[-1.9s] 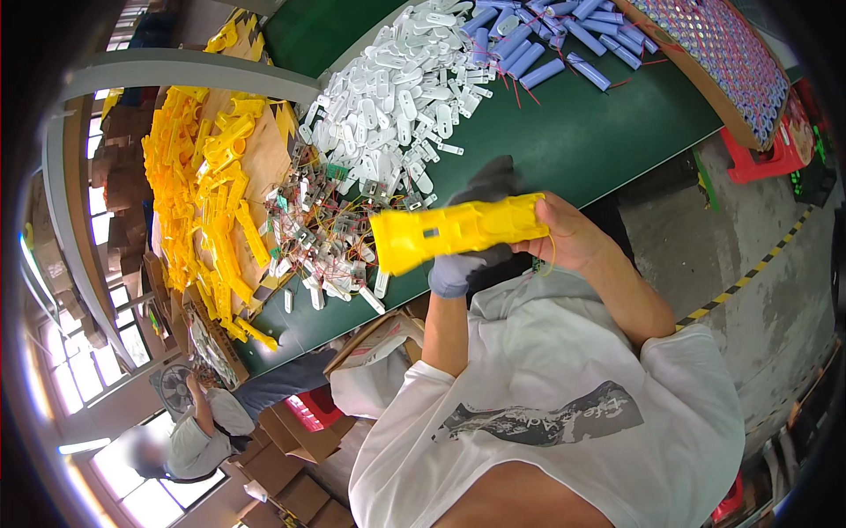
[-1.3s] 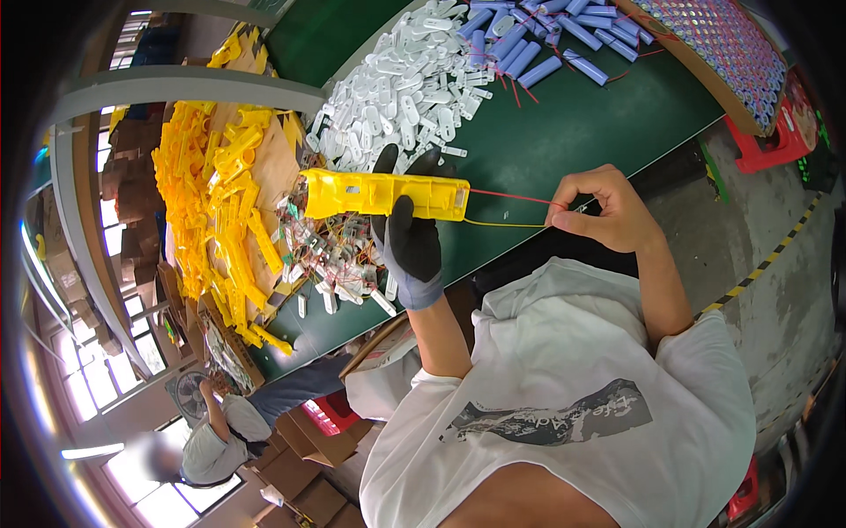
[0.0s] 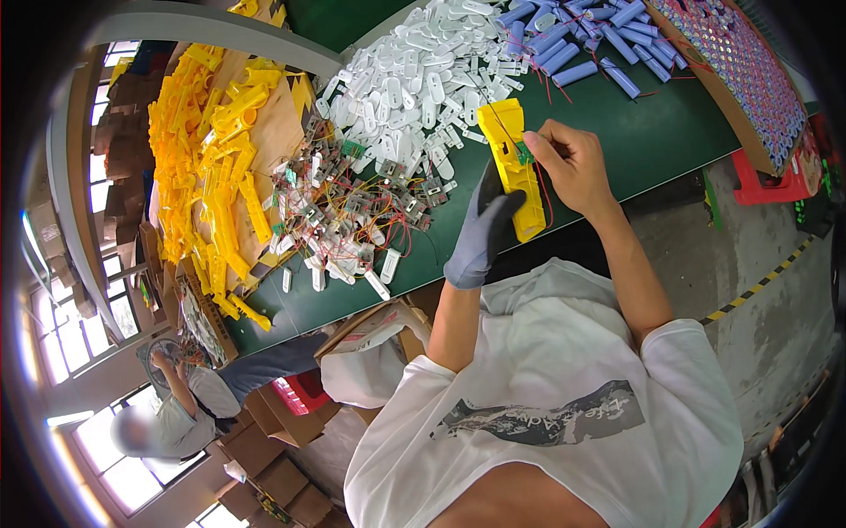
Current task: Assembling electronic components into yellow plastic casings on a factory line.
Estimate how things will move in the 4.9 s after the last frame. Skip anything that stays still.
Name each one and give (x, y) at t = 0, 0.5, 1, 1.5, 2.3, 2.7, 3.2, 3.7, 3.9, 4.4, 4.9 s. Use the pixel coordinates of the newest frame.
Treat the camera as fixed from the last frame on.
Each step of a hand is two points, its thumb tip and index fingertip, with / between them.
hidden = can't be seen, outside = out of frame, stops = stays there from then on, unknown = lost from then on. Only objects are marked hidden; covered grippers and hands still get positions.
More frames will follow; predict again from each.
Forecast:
yellow plastic casing: (513, 169) (516, 174) (515, 175) (509, 181) (489, 165) (496, 165) (538, 174) (541, 175) (549, 171) (542, 173) (547, 180)
green circuit board with wires: (525, 152) (512, 151) (511, 149) (506, 156) (480, 156) (466, 163) hidden hidden hidden hidden hidden
purple battery with wires: (620, 78) (620, 78) (620, 78) (620, 78) (620, 78) (620, 78) (620, 78) (620, 78) (620, 83) (588, 170) (564, 171)
left hand: (516, 184)/(513, 151) (496, 165)/(516, 156) (503, 162)/(514, 159) (496, 167)/(511, 165) (480, 176)/(488, 146) (435, 196)/(396, 186) (531, 191)/(527, 172) (517, 192)/(516, 183) (516, 191)/(519, 177) (522, 191)/(520, 175) (528, 195)/(529, 179)
right hand: (526, 138)/(541, 155) (514, 140)/(533, 150) (517, 140)/(539, 157) (519, 146)/(532, 158) (530, 154)/(528, 142) (540, 188)/(536, 141) (564, 194)/(554, 154) (603, 123)/(607, 99) (623, 100)/(634, 88) (582, 176)/(596, 155) (560, 183)/(557, 156)

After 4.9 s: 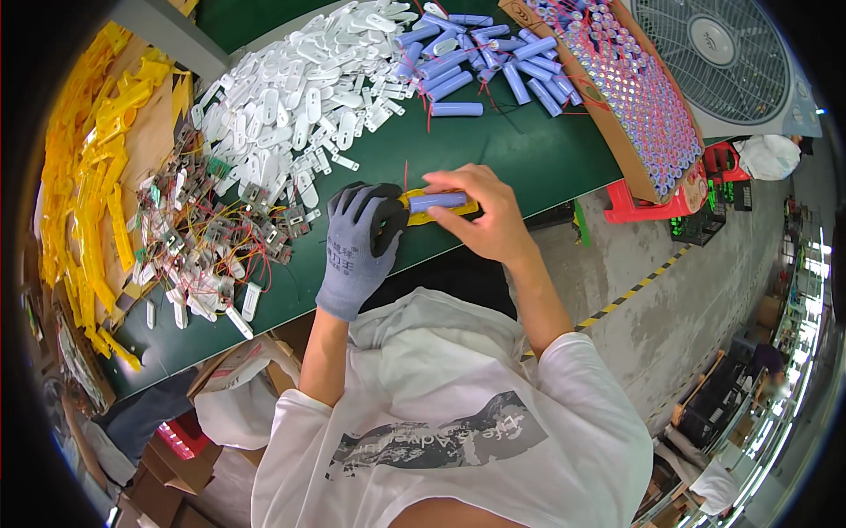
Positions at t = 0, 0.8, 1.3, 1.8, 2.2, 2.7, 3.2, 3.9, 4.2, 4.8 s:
yellow plastic casing: (418, 209) (407, 205) (346, 213) (296, 243) (295, 241) (312, 231) (317, 225) stops
green circuit board with wires: hidden (388, 215) (316, 198) (265, 243) (267, 245) (286, 236) (291, 229) stops
purple battery with wires: (438, 202) (429, 201) (343, 236) (311, 256) (313, 248) (337, 227) (343, 225) (345, 224) (347, 223) (347, 234)
small white plastic tab: (345, 162) (345, 162) (345, 162) (347, 160) (397, 185) (389, 223) (386, 222) (393, 233) (392, 222) hidden
left hand: (395, 224)/(398, 207) (398, 236)/(389, 199) (361, 249)/(328, 219) (317, 249)/(297, 228) (311, 240)/(297, 231) (333, 223)/(317, 216) (338, 220)/(321, 215) (340, 218)/(321, 213) (343, 217)/(322, 211) (339, 225)/(319, 218)
right hand: (431, 212)/(431, 185) (437, 216)/(432, 189) (376, 273)/(369, 232) (368, 170)/(365, 159) (405, 209)/(408, 201) (397, 234)/(401, 221) (398, 223)/(393, 210) (403, 222)/(404, 214) (398, 217)/(398, 210) (389, 232)/(386, 212)

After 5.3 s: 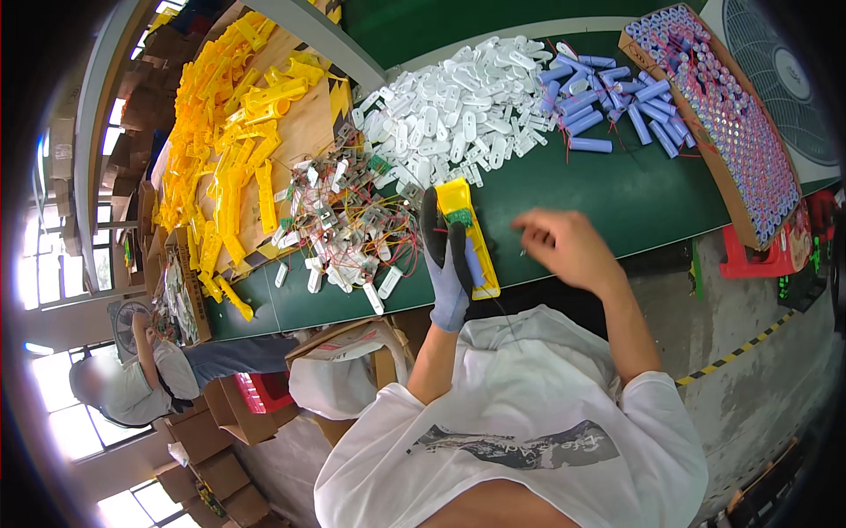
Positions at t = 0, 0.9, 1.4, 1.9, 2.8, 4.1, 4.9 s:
yellow plastic casing: (468, 239) (486, 248) (516, 229) (531, 217) (527, 201) (572, 153) outside
green circuit board with wires: (459, 219) (459, 223) (485, 212) (511, 202) (533, 201) hidden hidden
purple battery with wires: (473, 263) (470, 264) (484, 255) (521, 248) hidden hidden hidden
white plastic cover piece: hidden hidden (523, 222) (555, 206) (550, 201) (553, 179) hidden
left hand: (456, 225)/(417, 196) (463, 220)/(448, 196) (480, 213)/(464, 184) (516, 205)/(508, 186) (537, 206)/(530, 189) (534, 187)/(532, 156) outside
right hand: (526, 246)/(518, 230) (504, 160)/(499, 146) (511, 228)/(509, 218) (539, 216)/(537, 219) (545, 217)/(544, 186) (555, 202)/(554, 165) (536, 253)/(531, 240)

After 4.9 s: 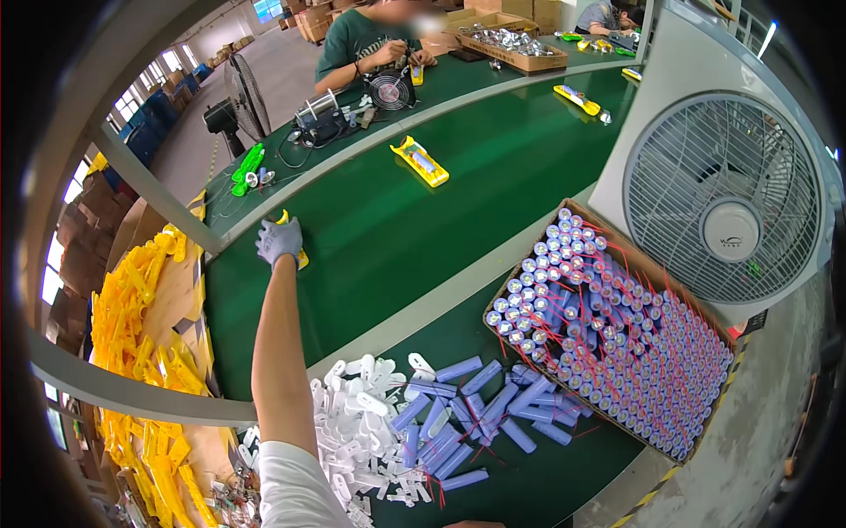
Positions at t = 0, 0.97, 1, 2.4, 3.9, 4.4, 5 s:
yellow plastic casing: (292, 240) (243, 478) (243, 478) (243, 478) (243, 478) hidden hidden
left hand: (292, 221)/(260, 223) outside outside outside outside outside outside
right hand: outside (459, 504)/(453, 498) (459, 505)/(453, 499) (444, 501)/(427, 486) outside outside outside

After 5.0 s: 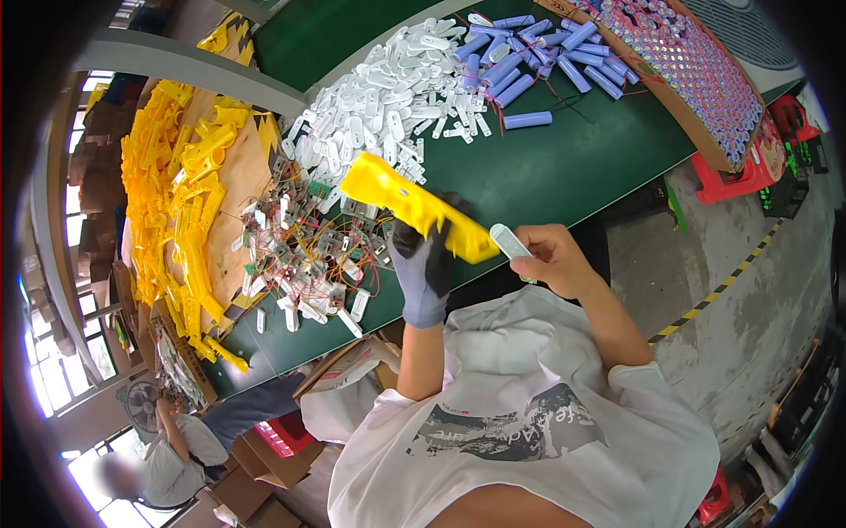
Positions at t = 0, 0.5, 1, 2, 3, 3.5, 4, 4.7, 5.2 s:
yellow plastic casing: (419, 207) (433, 234) (386, 207) (466, 204) (482, 206) stops
green circuit board with wires: (529, 276) (515, 257) (525, 260) (466, 187) (477, 189) stops
left hand: (445, 229)/(435, 207) (462, 236)/(449, 210) (403, 213)/(387, 201) (464, 224)/(451, 185) (461, 203)/(463, 179) (462, 204)/(475, 192) stops
right hand: (513, 267)/(520, 277) (494, 261)/(526, 255) (507, 271)/(518, 265) (465, 175)/(488, 203) (480, 189)/(494, 197) (485, 181)/(500, 196) (487, 178)/(505, 195) stops

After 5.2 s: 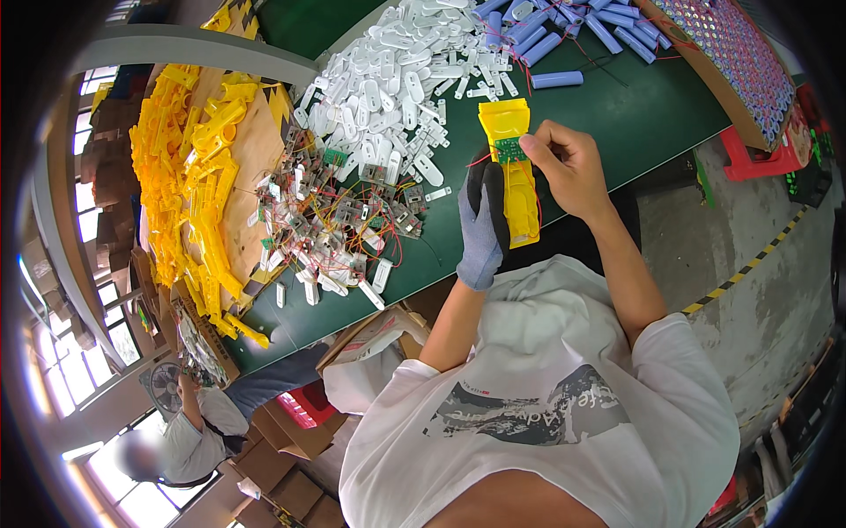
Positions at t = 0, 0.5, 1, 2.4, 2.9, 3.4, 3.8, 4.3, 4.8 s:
yellow plastic casing: (514, 172) (513, 171) (509, 178) (477, 162) (486, 178) (527, 190) (530, 183) (523, 190) (535, 184)
green circuit board with wires: (509, 149) (509, 147) (505, 157) (462, 153) (466, 173) (475, 188) (482, 200) (490, 214) (507, 210)
left hand: (495, 167)/(506, 153) (494, 166)/(507, 158) (487, 167)/(491, 157) (441, 183)/(440, 165) (423, 223)/(399, 211) (526, 210)/(521, 180) (531, 196)/(524, 165) (511, 207)/(506, 197) (520, 201)/(514, 196)
right hand: (522, 141)/(537, 159) (517, 140)/(535, 157) (516, 149)/(531, 161) (500, 203)/(499, 148) (518, 208)/(506, 161) (552, 203)/(539, 169) (552, 198)/(538, 152) (551, 195)/(537, 161) (519, 80)/(520, 75)

